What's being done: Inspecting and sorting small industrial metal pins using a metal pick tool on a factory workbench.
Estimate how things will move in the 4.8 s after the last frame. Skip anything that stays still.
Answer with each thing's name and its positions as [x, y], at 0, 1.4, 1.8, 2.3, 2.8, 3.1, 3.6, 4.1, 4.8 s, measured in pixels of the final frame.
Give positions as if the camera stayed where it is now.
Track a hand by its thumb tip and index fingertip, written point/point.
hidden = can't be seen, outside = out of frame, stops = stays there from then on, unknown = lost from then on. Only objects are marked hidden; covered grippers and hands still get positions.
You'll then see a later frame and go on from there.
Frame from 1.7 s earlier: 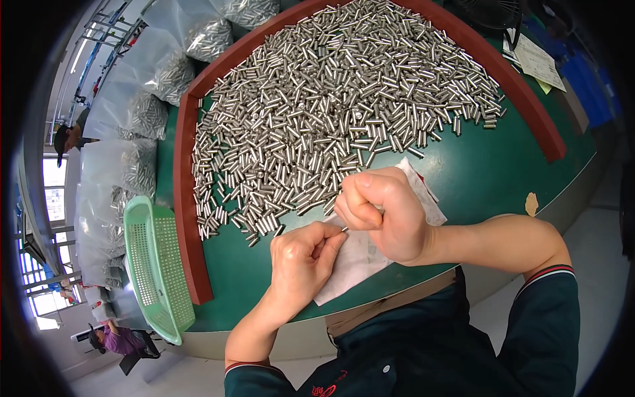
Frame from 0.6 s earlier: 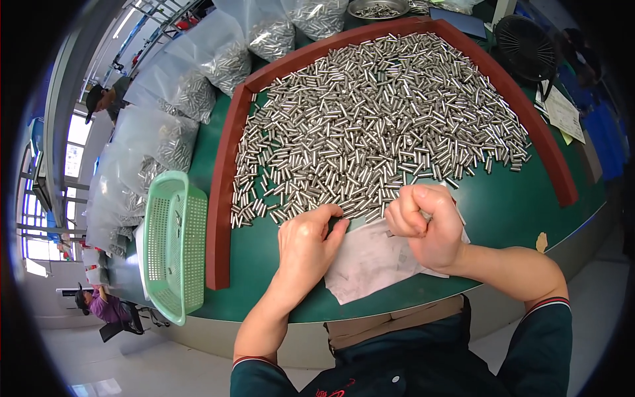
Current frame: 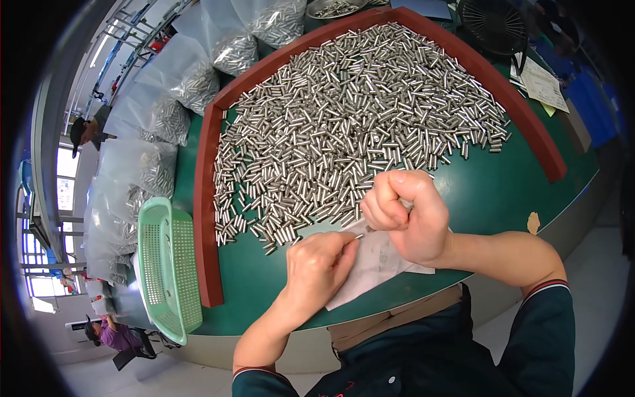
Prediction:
metal pick tool: [399, 208] [395, 213] [381, 227] [383, 223] [382, 220] [387, 219] [392, 216] [392, 216] [385, 223]
small metal pin: [358, 236] [360, 236] [358, 237] [284, 219] hidden hidden hidden hidden hidden
small metal pin: hidden hidden hidden hidden hidden [338, 231] [362, 240] [361, 241] [311, 227]
left hand: [349, 246]/[346, 244] [351, 244]/[349, 241] [353, 244]/[349, 245] [275, 222]/[281, 224] [322, 224]/[312, 226] [330, 239]/[323, 238] [357, 248]/[348, 247] [355, 248]/[347, 249] [301, 224]/[307, 230]
right hand: [390, 176]/[405, 218] [384, 183]/[398, 222] [376, 200]/[392, 237] [376, 194]/[392, 229] [375, 189]/[391, 225] [375, 189]/[391, 225] [380, 183]/[397, 224] [378, 184]/[397, 223] [379, 194]/[396, 224]

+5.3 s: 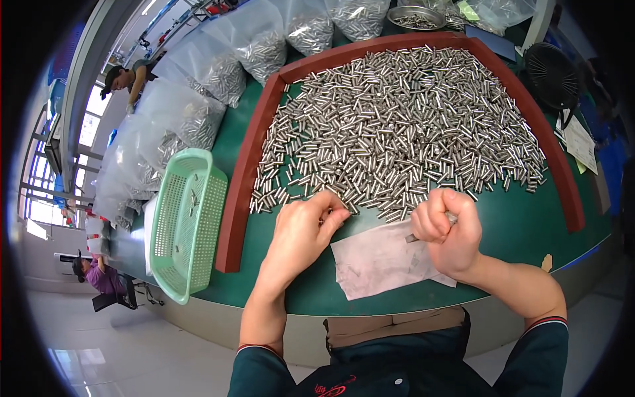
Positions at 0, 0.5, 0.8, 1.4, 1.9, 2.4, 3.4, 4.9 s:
left hand: [341, 212]/[332, 213] [338, 233]/[330, 232] [393, 251]/[384, 243] [390, 251]/[379, 247] [390, 252]/[380, 250] [390, 245]/[379, 244] [380, 218]/[376, 212] [309, 225]/[304, 223]

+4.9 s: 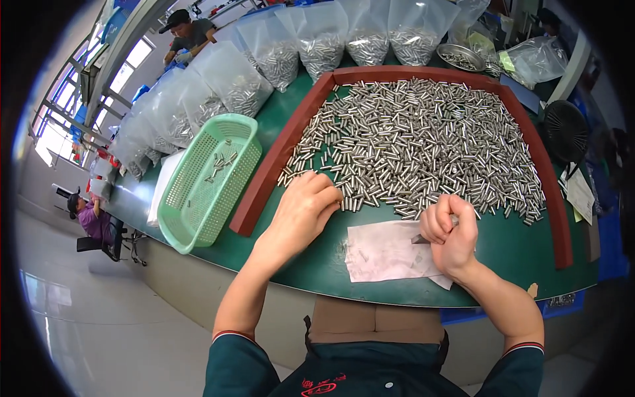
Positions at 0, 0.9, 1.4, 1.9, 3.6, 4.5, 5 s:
small bunch of metal pins: hidden hidden hidden hidden [364, 201] [360, 193] [352, 192]
left hand: [333, 206]/[331, 202] [334, 206]/[355, 202] [353, 211]/[354, 203] [343, 210]/[350, 206] [365, 204]/[373, 202] [347, 187]/[369, 191] [340, 185]/[366, 191]

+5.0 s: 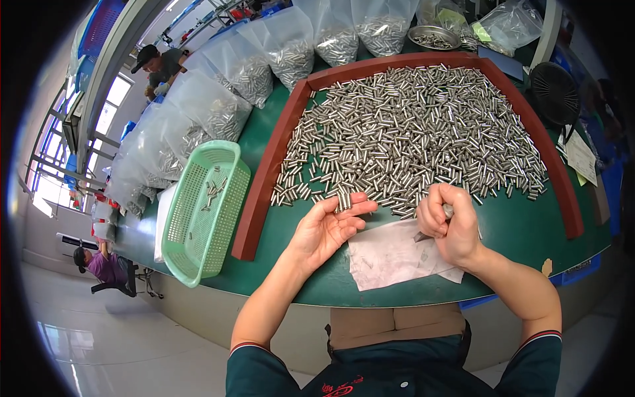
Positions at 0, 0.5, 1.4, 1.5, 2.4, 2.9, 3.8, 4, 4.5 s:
small bunch of metal pins: [344, 200] [336, 204] [350, 223] [351, 224] [366, 228] hidden hidden hidden hidden
small metal pin: hidden hidden hidden hidden [394, 251] [403, 242] stops
left hand: [330, 196]/[359, 196] [328, 195]/[341, 205] [346, 210]/[371, 219] [349, 211]/[373, 220] [362, 219]/[370, 225] [392, 248]/[386, 244] [395, 247]/[390, 245] stops

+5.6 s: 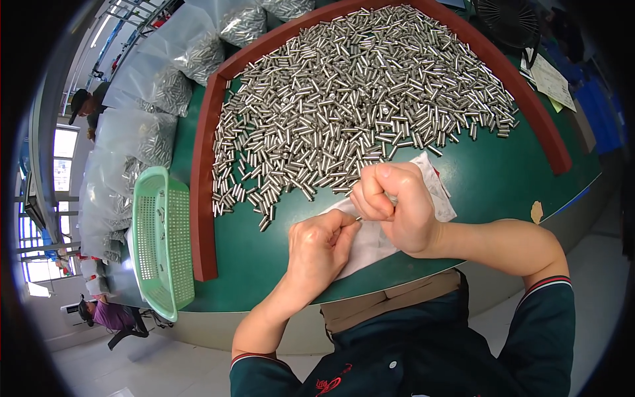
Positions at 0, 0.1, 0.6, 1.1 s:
small metal pin: [357, 218] [355, 220] [321, 196] hidden
left hand: [350, 225]/[346, 226] [350, 225]/[346, 227] [319, 199]/[322, 196] [298, 185]/[304, 193]
right hand: [376, 176]/[388, 209] [371, 181]/[383, 213] [375, 167]/[392, 198] [380, 153]/[394, 195]

